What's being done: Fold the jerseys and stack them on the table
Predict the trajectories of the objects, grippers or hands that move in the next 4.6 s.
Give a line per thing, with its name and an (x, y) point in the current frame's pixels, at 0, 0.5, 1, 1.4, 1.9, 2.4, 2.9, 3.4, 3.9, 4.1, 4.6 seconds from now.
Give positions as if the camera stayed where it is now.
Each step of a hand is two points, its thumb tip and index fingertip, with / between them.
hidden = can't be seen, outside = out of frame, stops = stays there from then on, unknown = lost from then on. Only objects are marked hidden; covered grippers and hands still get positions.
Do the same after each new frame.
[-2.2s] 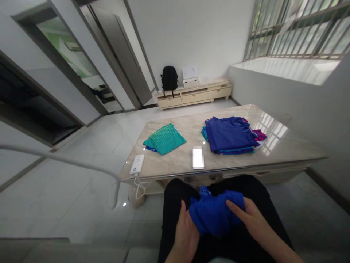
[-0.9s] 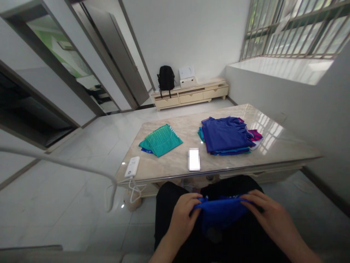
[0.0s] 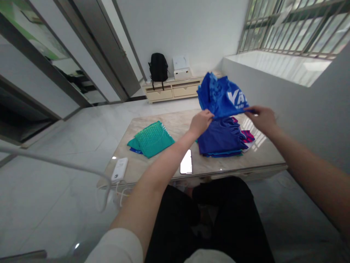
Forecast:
blue jersey with white lettering: (222, 98) (221, 135) stops
teal green patterned jersey: (153, 140) (153, 140) (153, 140) (153, 139) (160, 191) (190, 238) (197, 232) (196, 234) (202, 250) (202, 252) (200, 250)
left hand: (213, 120)/(214, 121) (160, 151)/(157, 147) (156, 153)/(156, 151) (155, 152)/(154, 153) (150, 210)/(155, 207) outside (191, 228)/(190, 210) (185, 224)/(185, 217) (198, 246)/(203, 242) (199, 249)/(205, 241) (192, 225)/(190, 218)
right hand: (245, 111)/(247, 113) (251, 214)/(249, 202) (248, 202)/(247, 190) (248, 200)/(247, 190) (235, 204)/(234, 192) (199, 217)/(190, 225) (203, 235)/(200, 223) (199, 223)/(195, 209) (206, 226)/(196, 216) (205, 238)/(197, 221) (213, 237)/(209, 230)

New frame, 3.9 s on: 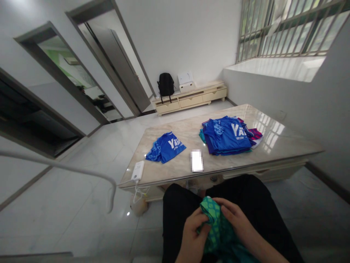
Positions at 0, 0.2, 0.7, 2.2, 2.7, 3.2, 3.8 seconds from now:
teal green patterned jersey: (218, 230) (218, 231) (216, 231) (225, 200) (240, 199) (263, 220) (250, 218)
left hand: (213, 222)/(217, 221) (214, 224)/(219, 220) (206, 207)/(204, 204) (160, 191)/(162, 193) (159, 192)/(161, 192) (218, 219)/(226, 215) (228, 229)/(230, 233)
right hand: (219, 206)/(209, 201) (218, 214)/(211, 203) (225, 211)/(222, 210) (287, 175)/(289, 173) (334, 171)/(323, 175) (288, 204)/(295, 214) (268, 197)/(272, 192)

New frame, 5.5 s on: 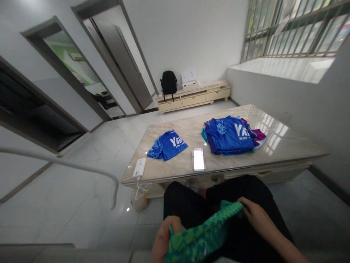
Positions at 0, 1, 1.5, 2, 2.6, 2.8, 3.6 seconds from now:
teal green patterned jersey: (203, 235) (224, 228) (225, 211) (226, 210) (226, 210) (228, 213) (241, 224)
right hand: (241, 206)/(237, 208) (225, 220)/(222, 221) (226, 208)/(224, 207) (226, 207)/(225, 205) (226, 205)/(225, 206) (228, 205)/(227, 208) (247, 197)/(243, 194)

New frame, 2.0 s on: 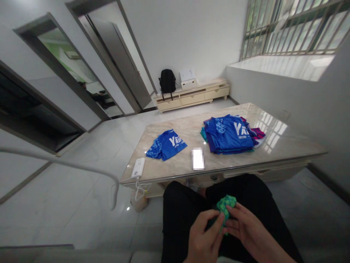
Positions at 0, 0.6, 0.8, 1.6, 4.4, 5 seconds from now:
teal green patterned jersey: (225, 210) (225, 209) (228, 213) (241, 223) (244, 164) (232, 135)
left hand: (223, 232)/(226, 216) (224, 230)/(226, 221) (229, 236)/(235, 230) unknown
right hand: (226, 208)/(225, 206) (226, 205)/(225, 206) (228, 205)/(227, 208) (247, 196)/(243, 194) (321, 226)/(308, 222) (259, 113)/(259, 110)

